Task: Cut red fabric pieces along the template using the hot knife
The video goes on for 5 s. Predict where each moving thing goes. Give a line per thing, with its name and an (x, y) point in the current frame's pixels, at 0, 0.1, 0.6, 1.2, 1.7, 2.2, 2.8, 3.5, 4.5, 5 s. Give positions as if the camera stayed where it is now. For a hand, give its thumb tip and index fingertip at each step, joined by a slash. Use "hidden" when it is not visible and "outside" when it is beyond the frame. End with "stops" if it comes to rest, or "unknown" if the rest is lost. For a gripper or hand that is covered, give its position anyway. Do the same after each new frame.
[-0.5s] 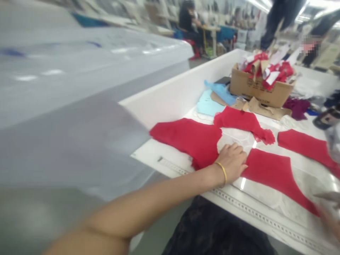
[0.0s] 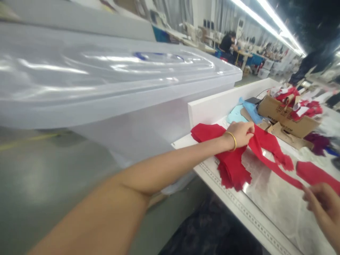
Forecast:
red fabric piece: (266, 157) (258, 147) (227, 146) (222, 136) hidden hidden hidden hidden hidden hidden
red fabric piece: (319, 176) (319, 176) (319, 176) (319, 176) (321, 179) (329, 182) (315, 204) (304, 206) stops
left hand: (250, 134)/(251, 134) (237, 121)/(238, 121) (215, 136)/(219, 133) (244, 151)/(246, 148) (289, 175)/(289, 175) (301, 168)/(300, 170) (293, 160)/(278, 158) (272, 190)/(285, 197) (280, 162)/(277, 165) (285, 166)/(279, 167)
right hand: (299, 193)/(305, 200) (288, 173)/(292, 181) (262, 177)/(267, 183) (315, 190)/(310, 187) (313, 189)/(310, 185) (311, 188)/(311, 183) (319, 201)/(309, 196) (312, 199)/(310, 193) (317, 195)/(313, 193) (300, 182)/(297, 174)

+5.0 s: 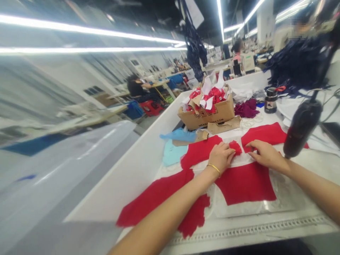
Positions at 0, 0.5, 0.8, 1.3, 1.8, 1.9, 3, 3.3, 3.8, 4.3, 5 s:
black hot knife: (302, 127) (302, 127) (302, 127) (302, 127) (302, 127) (302, 127) (322, 126) (308, 115) (310, 116) (307, 117) (309, 156)
red fabric piece: (245, 183) (245, 183) (245, 183) (245, 183) (245, 183) (245, 183) (237, 180) (239, 178) stops
sheer red fabric piece: (205, 150) (207, 150) (216, 153) (233, 202) (242, 205) (244, 201) hidden hidden hidden hidden hidden
left hand: (234, 151)/(234, 155) (230, 155)/(229, 151) (208, 153)/(211, 154) (198, 211)/(213, 202) (225, 189)/(218, 194) (227, 184)/(220, 186) (286, 198)/(274, 166) (294, 187)/(280, 158) (294, 187)/(282, 160) (296, 188)/(282, 160) (276, 215)/(267, 181)
right hand: (250, 153)/(245, 149) (237, 148)/(237, 151) (245, 154)/(246, 159) (297, 185)/(299, 188) (283, 169)/(288, 173) (280, 164)/(285, 167) (285, 137)/(297, 125) (278, 126)/(286, 120) (279, 123)/(288, 117) (278, 123)/(285, 121) (275, 162)/(281, 149)

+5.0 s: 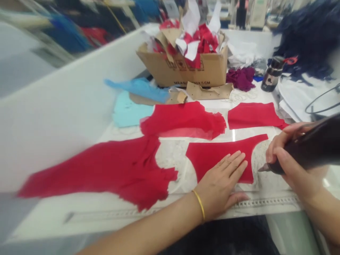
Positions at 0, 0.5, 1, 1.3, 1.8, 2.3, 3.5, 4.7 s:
black hot knife: (311, 149) (299, 155) (286, 163) (265, 170) hidden hidden (167, 205) (161, 135)
red fabric piece: (219, 159) (219, 159) (220, 157) (222, 160) (214, 161) (213, 158) (224, 161) (208, 167)
left hand: (249, 197)/(248, 163) (251, 199)/(247, 162) (244, 188)/(244, 162) (198, 168)/(220, 155) (199, 165)/(215, 152) (207, 163)/(217, 150) (198, 167)/(218, 152) (185, 186)/(202, 173)

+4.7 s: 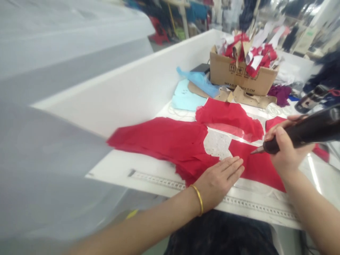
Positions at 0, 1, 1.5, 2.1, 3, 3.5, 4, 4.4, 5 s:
black hot knife: (303, 132) (279, 109) (282, 119) (288, 134) (296, 133) (295, 115) (293, 115) (307, 121) (320, 125)
left hand: (230, 175)/(243, 168) (231, 176)/(242, 169) (232, 176)/(243, 170) (235, 183)/(243, 179) (234, 187)/(242, 183) (246, 171)/(245, 160) (247, 171)/(245, 159) (258, 175)/(257, 161) (269, 178)/(270, 166)
right hand: (275, 126)/(288, 120) (246, 110)/(256, 107) (243, 121)/(253, 115) (252, 132)/(262, 124) (265, 128)/(279, 120) (262, 114)/(272, 109) (259, 115)/(269, 112) (277, 118)/(288, 112) (290, 121)/(303, 116)

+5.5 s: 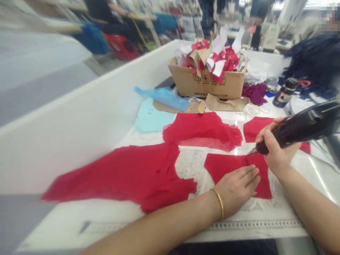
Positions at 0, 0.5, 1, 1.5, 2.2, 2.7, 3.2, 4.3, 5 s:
black hot knife: (299, 127) (305, 128) (315, 129) (328, 128) (333, 123) (335, 123) (329, 136) stops
red fabric piece: (239, 172) (238, 171) (238, 171) (238, 171) (237, 171) (243, 176) (244, 182) (138, 164) (146, 168)
left hand: (256, 189)/(259, 178) (257, 190)/(260, 177) (255, 189)/(261, 180) (256, 189)/(262, 180) (255, 189)/(262, 180) (229, 157)/(230, 156) (220, 173)/(218, 177) (57, 161)/(93, 162) (87, 188)/(113, 174)
right hand: (263, 130)/(274, 123) (269, 129)/(281, 122) (280, 128)/(292, 123) (292, 126)/(304, 122) (298, 123)/(309, 120) (302, 122)/(313, 118) unknown

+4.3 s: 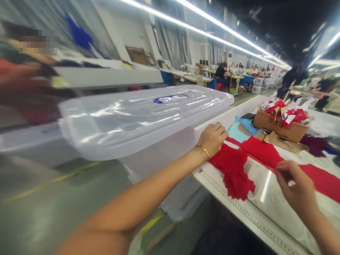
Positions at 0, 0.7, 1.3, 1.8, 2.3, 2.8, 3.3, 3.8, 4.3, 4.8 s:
red fabric piece: (247, 152) (227, 159) hidden hidden hidden hidden hidden hidden hidden hidden
red fabric piece: (321, 181) (321, 181) (321, 181) (307, 197) (295, 199) (287, 194) (288, 194) (290, 196) (290, 197) (300, 205)
left hand: (221, 138)/(225, 144) (208, 154)/(216, 154) (290, 194)/(299, 190) (285, 214)/(288, 217) (261, 201)/(271, 196) outside/(312, 231) outside/(333, 251) outside outside/(333, 241) (288, 204)/(290, 201)
right hand: (278, 171)/(277, 175) (292, 189)/(289, 187) (313, 196)/(307, 187) (316, 196)/(309, 185) (321, 196)/(313, 185) (322, 199)/(314, 189) (325, 196)/(316, 188) (330, 196)/(321, 190) (324, 197)/(316, 191) (303, 188)/(300, 186)

